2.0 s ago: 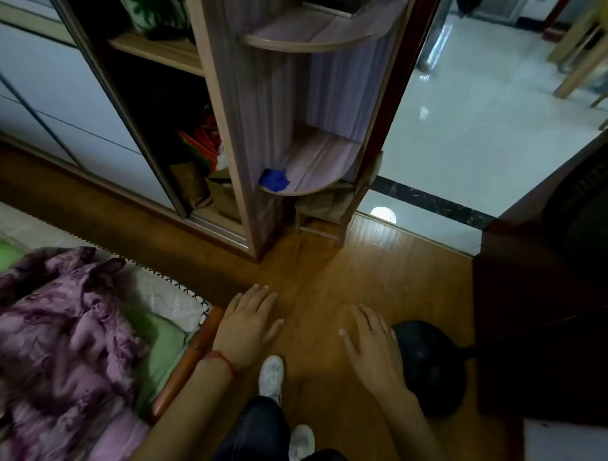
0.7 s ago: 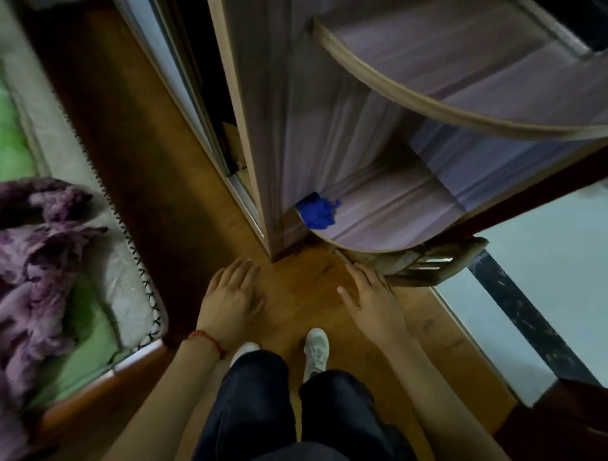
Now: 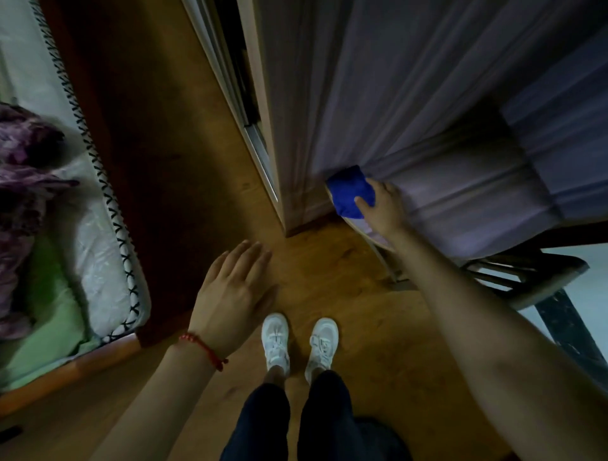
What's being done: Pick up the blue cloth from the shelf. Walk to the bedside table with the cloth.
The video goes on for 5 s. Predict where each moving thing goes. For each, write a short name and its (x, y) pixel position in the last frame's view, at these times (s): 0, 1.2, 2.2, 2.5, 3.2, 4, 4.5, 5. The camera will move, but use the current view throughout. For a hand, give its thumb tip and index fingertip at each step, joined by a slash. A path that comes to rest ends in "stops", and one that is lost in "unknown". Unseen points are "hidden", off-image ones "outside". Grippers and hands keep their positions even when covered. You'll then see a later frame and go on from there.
blue cloth: (350, 192) (321, 232) (13, 370) outside outside outside hidden hidden
left hand: (281, 275)/(264, 258) (193, 301)/(185, 281) outside outside outside unknown
right hand: (356, 198)/(367, 180) (315, 245)/(325, 203) outside outside outside unknown

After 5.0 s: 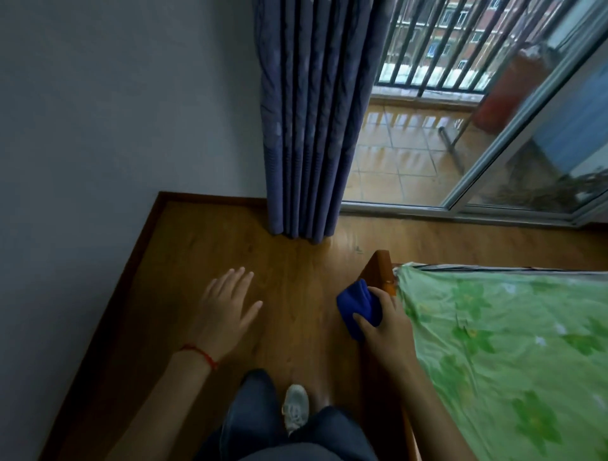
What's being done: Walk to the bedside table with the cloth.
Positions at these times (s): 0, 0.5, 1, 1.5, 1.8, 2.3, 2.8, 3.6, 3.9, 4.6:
blue cloth: (358, 307) (363, 205) (389, 168) (453, 170) (484, 184) (541, 174) outside outside outside outside
left hand: (258, 299)/(246, 283) (292, 183)/(281, 182) (342, 146)/(331, 154) (421, 140)/(413, 144) (459, 146)/(458, 149) (510, 135)/(510, 139) (603, 147)/(600, 151) outside outside outside
right hand: (355, 313)/(365, 286) (360, 211)/(371, 193) (385, 170)/(399, 158) (449, 169)/(467, 164) (482, 182)/(503, 185) (538, 172)/(562, 178) outside outside outside outside

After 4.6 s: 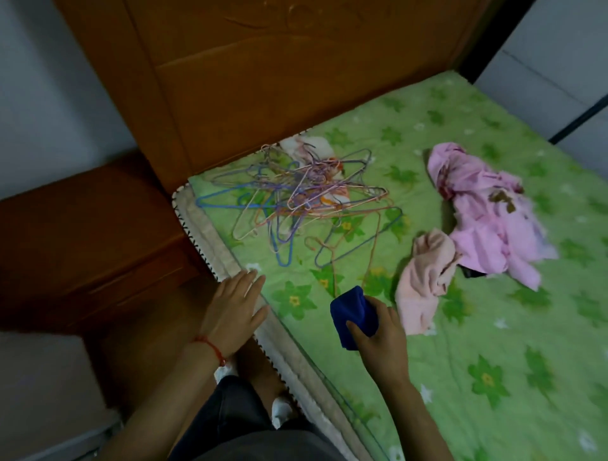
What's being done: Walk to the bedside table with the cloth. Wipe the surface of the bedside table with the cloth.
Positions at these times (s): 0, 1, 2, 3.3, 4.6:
blue cloth: (353, 317) (169, 198) (156, 217) (158, 223) (134, 176)
left hand: (267, 300)/(257, 284) (95, 203)/(91, 223) (123, 236)/(119, 230) (126, 235)/(122, 229) (108, 195)/(100, 191)
right hand: (349, 323)/(361, 296) (164, 199)/(172, 184) (150, 220)/(160, 207) (149, 222)/(163, 212) (126, 177)/(138, 170)

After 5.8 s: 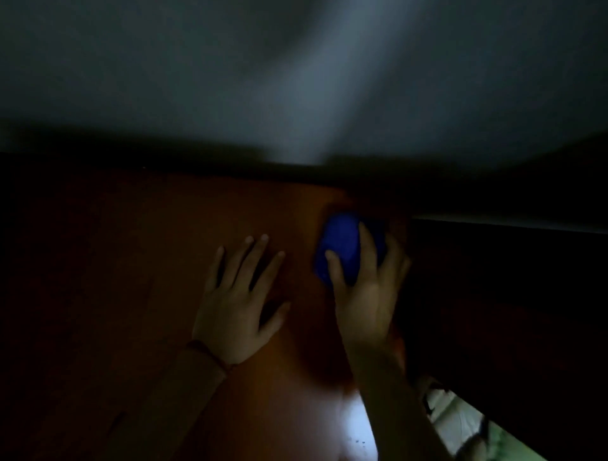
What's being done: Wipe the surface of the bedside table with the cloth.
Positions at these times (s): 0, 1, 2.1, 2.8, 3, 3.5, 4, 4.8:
blue cloth: (350, 249) (339, 344) outside outside (297, 444) (281, 421) (287, 365) (300, 250)
left hand: (288, 296)/(278, 249) (259, 387)/(255, 337) outside/(235, 430) outside/(213, 455) outside/(211, 437) (223, 416)/(221, 372) (227, 370)/(225, 323) (243, 314)/(234, 271)
right hand: (334, 251)/(363, 224) (317, 344)/(355, 318) outside outside/(287, 460) (273, 453)/(314, 416) (260, 424)/(301, 391) (263, 373)/(302, 339) (279, 251)/(313, 225)

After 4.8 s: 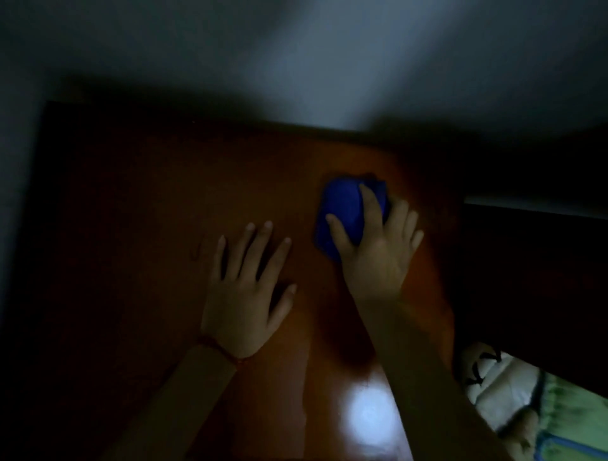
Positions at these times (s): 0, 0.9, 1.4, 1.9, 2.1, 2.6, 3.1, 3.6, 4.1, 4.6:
blue cloth: (351, 214) (319, 161) (315, 198) (313, 250) (302, 326) (300, 350) (291, 399) outside (267, 386) (258, 369)
left hand: (292, 277)/(283, 234) (276, 261)/(268, 222) (245, 321)/(245, 276) (245, 321)/(244, 274) (242, 323)/(240, 278) (235, 400)/(222, 351) (228, 411)/(218, 361) (180, 435)/(171, 389) (175, 441)/(170, 387) (206, 323)/(199, 278)
right hand: (331, 213)/(365, 189) (297, 158)/(330, 129) (293, 198)/(331, 172) (291, 254)/(332, 227) (279, 324)/(318, 294) (278, 353)/(316, 319) (268, 406)/(307, 374) outside/(279, 427) (241, 390)/(282, 353) (235, 372)/(273, 334)

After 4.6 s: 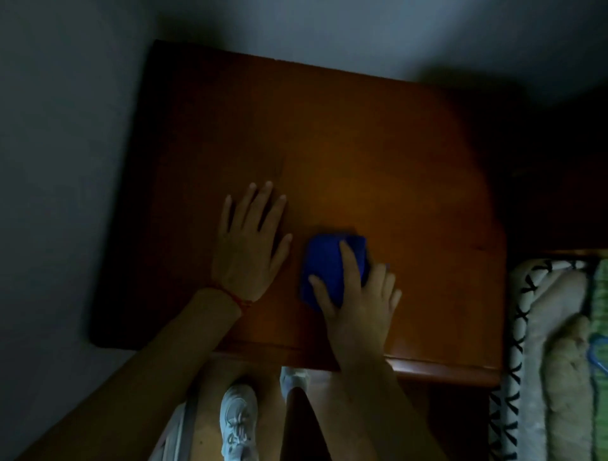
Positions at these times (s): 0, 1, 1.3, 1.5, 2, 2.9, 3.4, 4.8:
blue cloth: (334, 269) (344, 134) (329, 82) (323, 83) (317, 136) (297, 255) (285, 299) (265, 242)
left hand: (288, 228)/(278, 195) (286, 153)/(271, 119) (286, 152)/(272, 116) (286, 153)/(273, 117) (263, 182)/(249, 150) (247, 234)/(235, 198) (229, 299)/(221, 261) (220, 240)/(208, 205)
right hand: (315, 270)/(346, 241) (328, 125)/(354, 105) (311, 77)/(339, 51) (310, 77)/(335, 49) (299, 134)/(324, 112) (276, 255)/(305, 230) (267, 298)/(298, 268) (246, 236)/(274, 207)

